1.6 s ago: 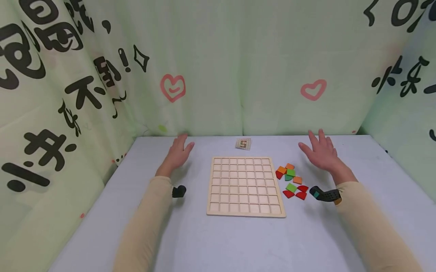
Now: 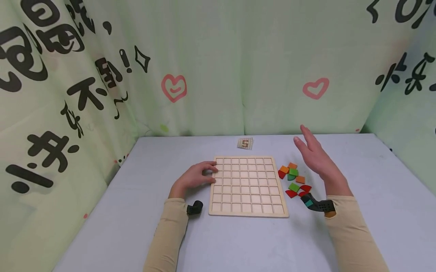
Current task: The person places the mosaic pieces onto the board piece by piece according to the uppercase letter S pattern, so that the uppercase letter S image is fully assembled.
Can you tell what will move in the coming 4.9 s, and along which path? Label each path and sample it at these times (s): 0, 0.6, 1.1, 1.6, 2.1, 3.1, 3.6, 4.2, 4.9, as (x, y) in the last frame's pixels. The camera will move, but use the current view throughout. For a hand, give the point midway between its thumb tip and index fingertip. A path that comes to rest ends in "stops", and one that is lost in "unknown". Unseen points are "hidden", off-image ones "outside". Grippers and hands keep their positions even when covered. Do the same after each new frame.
red quarter-circle tile: (281, 175) (281, 175) (281, 175) (282, 174) (286, 171) (295, 166) (295, 165) (291, 164) (291, 165)

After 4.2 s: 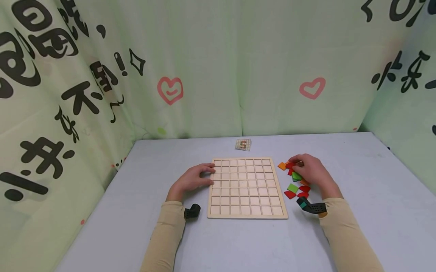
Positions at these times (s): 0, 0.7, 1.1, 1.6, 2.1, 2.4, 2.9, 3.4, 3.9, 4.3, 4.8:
red quarter-circle tile: (290, 165) (289, 165) (290, 166) (294, 164) (296, 165) (284, 160) (266, 164) (255, 166) (249, 167) stops
right hand: (295, 164) (293, 166) (292, 166) (294, 165) (297, 166) (285, 162) (269, 165) (258, 167) (254, 167) stops

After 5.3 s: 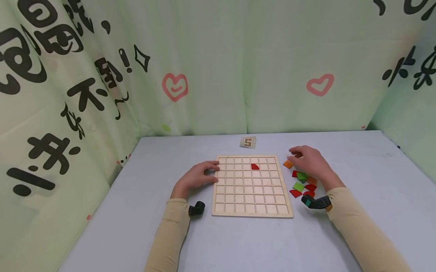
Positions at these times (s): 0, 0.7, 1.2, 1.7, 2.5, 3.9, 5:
orange square tile: (296, 161) (296, 161) (296, 159) (295, 159) (287, 154) (247, 166) (247, 167)
right hand: (292, 155) (301, 159) (300, 159) (299, 160) (290, 154) (251, 166) (254, 164)

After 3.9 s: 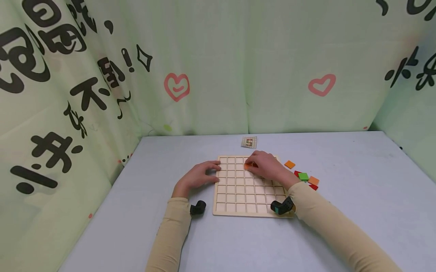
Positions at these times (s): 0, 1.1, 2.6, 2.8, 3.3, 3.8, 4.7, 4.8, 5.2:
red quarter-circle tile: (297, 173) (297, 173) (297, 172) (295, 171) (293, 170) (290, 171) (284, 167) (281, 166) (264, 162)
right hand: (252, 166) (255, 164) (298, 173) (296, 172) (293, 166) (291, 169) (286, 169) (284, 167) (267, 164)

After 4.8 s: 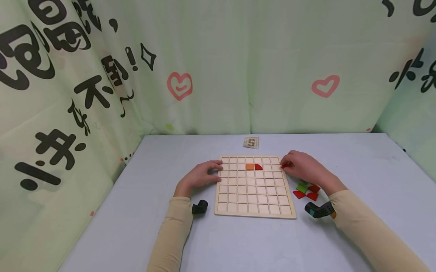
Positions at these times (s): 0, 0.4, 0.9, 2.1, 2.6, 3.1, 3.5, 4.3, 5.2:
red quarter-circle tile: (283, 166) (266, 162) (244, 166) stops
right hand: (286, 168) (269, 165) (248, 166) (246, 167) (247, 166) (247, 166) (257, 160) (306, 172) (308, 174)

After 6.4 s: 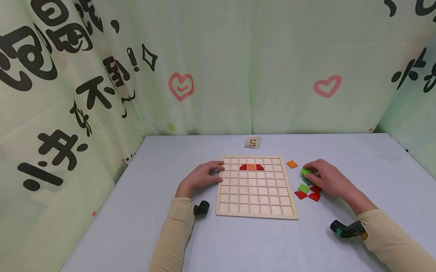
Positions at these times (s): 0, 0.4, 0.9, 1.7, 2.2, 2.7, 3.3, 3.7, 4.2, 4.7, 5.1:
light green square tile: (306, 172) (297, 168) (276, 169) (245, 172) stops
right hand: (307, 172) (299, 168) (278, 169) (249, 172) (247, 172) (247, 172) (250, 171) (275, 169) (304, 178) (311, 180) (310, 181)

